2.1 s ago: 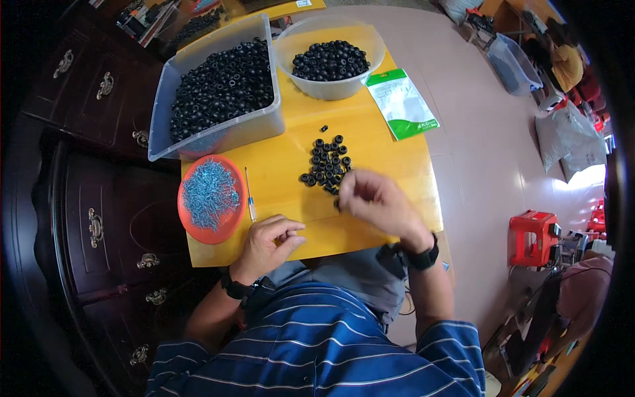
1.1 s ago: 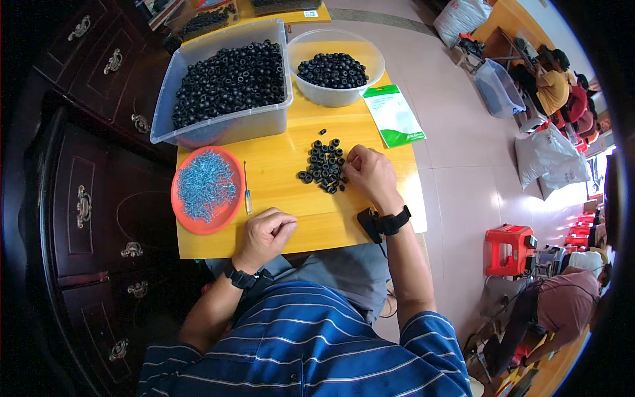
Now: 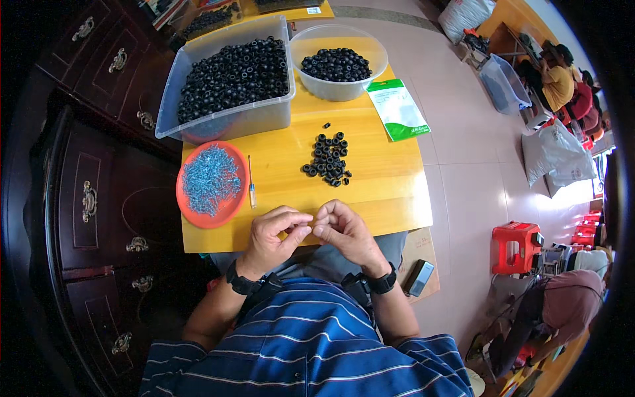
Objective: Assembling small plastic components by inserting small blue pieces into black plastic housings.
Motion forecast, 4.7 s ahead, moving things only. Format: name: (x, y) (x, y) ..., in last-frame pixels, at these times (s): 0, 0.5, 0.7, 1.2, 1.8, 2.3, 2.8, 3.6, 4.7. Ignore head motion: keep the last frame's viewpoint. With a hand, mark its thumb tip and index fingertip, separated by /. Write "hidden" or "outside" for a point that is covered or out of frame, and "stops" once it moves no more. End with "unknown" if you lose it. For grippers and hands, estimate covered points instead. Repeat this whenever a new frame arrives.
black plastic ring housing: (312, 172) (312, 172) (312, 172) (314, 172) (345, 223) (341, 232) (342, 233) (341, 229) (344, 220)
small blue pin: (314, 222) (298, 227) (294, 227) (290, 229) (321, 228) (332, 229) (333, 232) hidden hidden
left hand: (307, 227)/(309, 216) (294, 231)/(295, 227) (289, 230)/(289, 227) (286, 232)/(286, 229) (314, 227)/(314, 223) (329, 229)/(329, 225) (328, 233)/(332, 227) (327, 233)/(337, 223) (313, 192)/(313, 187)
right hand: (316, 227)/(320, 218) (303, 221)/(307, 217) (313, 188)/(318, 184) (314, 177)/(318, 168) (353, 221)/(343, 213) (344, 235)/(340, 222) (339, 237)/(337, 223) (344, 224)/(338, 219) (348, 218)/(342, 211)

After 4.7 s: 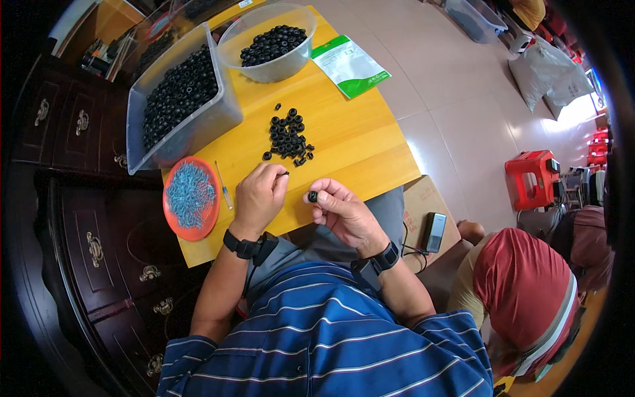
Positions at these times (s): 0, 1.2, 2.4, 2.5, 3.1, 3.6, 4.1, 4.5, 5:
black plastic ring housing: (313, 197) (296, 208) (297, 215) (297, 215) (290, 209) (290, 208) (292, 210) stops
small black plastic insert: (286, 174) (290, 207) (292, 216) (292, 216) (287, 211) (287, 209) (288, 212) hidden hidden
left hand: (284, 177)/(282, 171) (286, 209)/(285, 200) (289, 221)/(290, 212) (289, 221)/(290, 213) (286, 215)/(282, 207) (286, 213)/(281, 206) (286, 216)/(282, 206) (289, 224)/(286, 206) (293, 224)/(290, 201)
right hand: (321, 194)/(314, 187) (306, 206)/(296, 196) (304, 212)/(299, 206) (305, 211)/(298, 205) (297, 214)/(293, 201) (294, 213)/(293, 198) (295, 215)/(294, 204) (295, 221)/(293, 211) (294, 221)/(293, 210)

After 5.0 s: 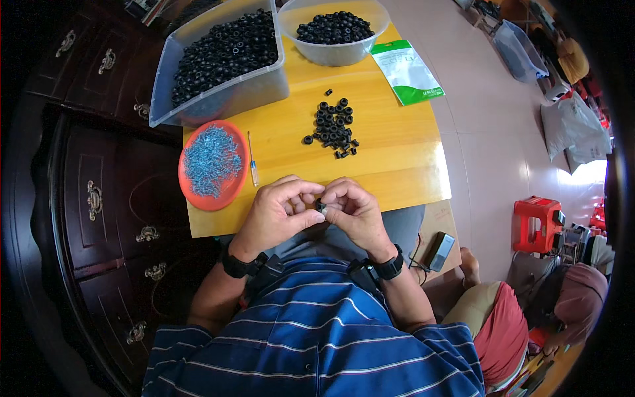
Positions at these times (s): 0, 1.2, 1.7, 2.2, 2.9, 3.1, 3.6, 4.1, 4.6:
black plastic ring housing: (319, 205) (322, 198) (331, 197) (320, 204) (314, 207) (321, 203) (322, 197) stops
left hand: (321, 217)/(323, 193) (322, 205)/(323, 189) (331, 207)/(334, 190) (322, 216)/(326, 195) (316, 215)/(318, 201) (320, 210)/(323, 195) (320, 201)/(327, 187) stops
right hand: (321, 214)/(324, 203) (330, 191)/(319, 204) (327, 201)/(323, 211) (332, 195)/(323, 211) (322, 202)/(318, 211) (332, 195)/(326, 206) stops

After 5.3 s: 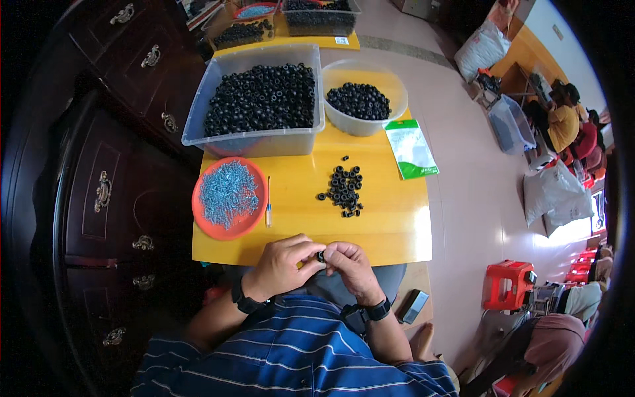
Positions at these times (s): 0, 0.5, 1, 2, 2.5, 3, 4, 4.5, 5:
left hand: (322, 263)/(322, 249) (311, 265)/(310, 254) (268, 248)/(266, 246) (245, 216)/(245, 213) (242, 212)/(242, 209) (235, 209)/(234, 207) (290, 252)/(292, 248) (297, 247)/(297, 246) (292, 247)/(292, 245)
right hand: (328, 252)/(321, 257) (314, 255)/(310, 260) (378, 121)/(375, 131) (369, 229)/(367, 227) (354, 235)/(352, 233) (341, 239)/(340, 236) (299, 249)/(291, 255) (306, 248)/(303, 253) (327, 210)/(332, 210)

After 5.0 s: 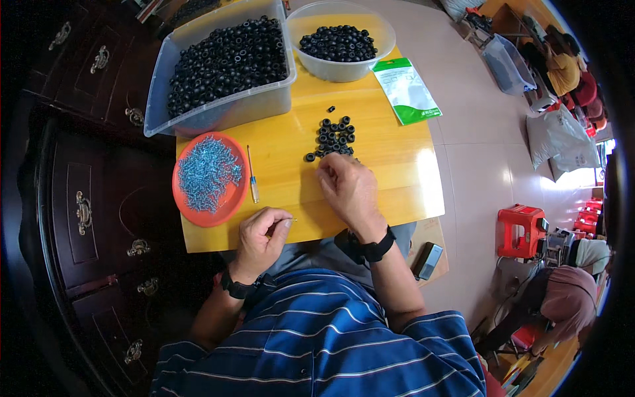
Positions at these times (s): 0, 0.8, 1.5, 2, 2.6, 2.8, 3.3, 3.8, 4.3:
black plastic ring housing: (310, 157) (331, 200) (337, 219) (345, 218) (350, 208) (357, 195) (371, 194) (358, 191) (344, 191)
left hand: (287, 220)/(287, 218) (292, 213)/(293, 210) (324, 218)/(328, 213) (333, 222)/(350, 209) (339, 219)/(349, 200) (324, 208)/(327, 192) (336, 181)/(339, 167) (323, 183)/(319, 180) (318, 191)/(320, 183)
right hand: (320, 172)/(326, 171) (326, 205)/(328, 198) (334, 223)/(334, 214) (338, 220)/(338, 213) (352, 204)/(340, 205) (364, 194)/(355, 193) (377, 192)/(371, 186) (363, 189)/(359, 186) (352, 190)/(341, 182)

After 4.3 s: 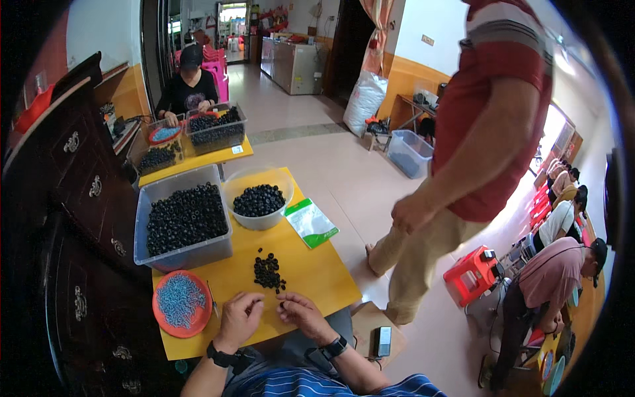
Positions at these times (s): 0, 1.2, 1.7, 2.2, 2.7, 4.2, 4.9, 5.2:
black plastic ring housing: (281, 304) (271, 314) (266, 314) (265, 316) (265, 317) (259, 314) (260, 316) (256, 321)
left hand: (260, 303)/(260, 298) (264, 317)/(265, 315) (261, 317)/(262, 314) (262, 321)/(262, 315) (260, 322)/(259, 316) (259, 324)/(254, 317) (254, 323)/(252, 320) (257, 328)/(253, 314)
right hand: (287, 302)/(279, 299) (273, 314)/(270, 310) (271, 313)/(266, 310) (270, 311)/(263, 310) (271, 314)/(266, 313) (267, 312)/(264, 312) stops

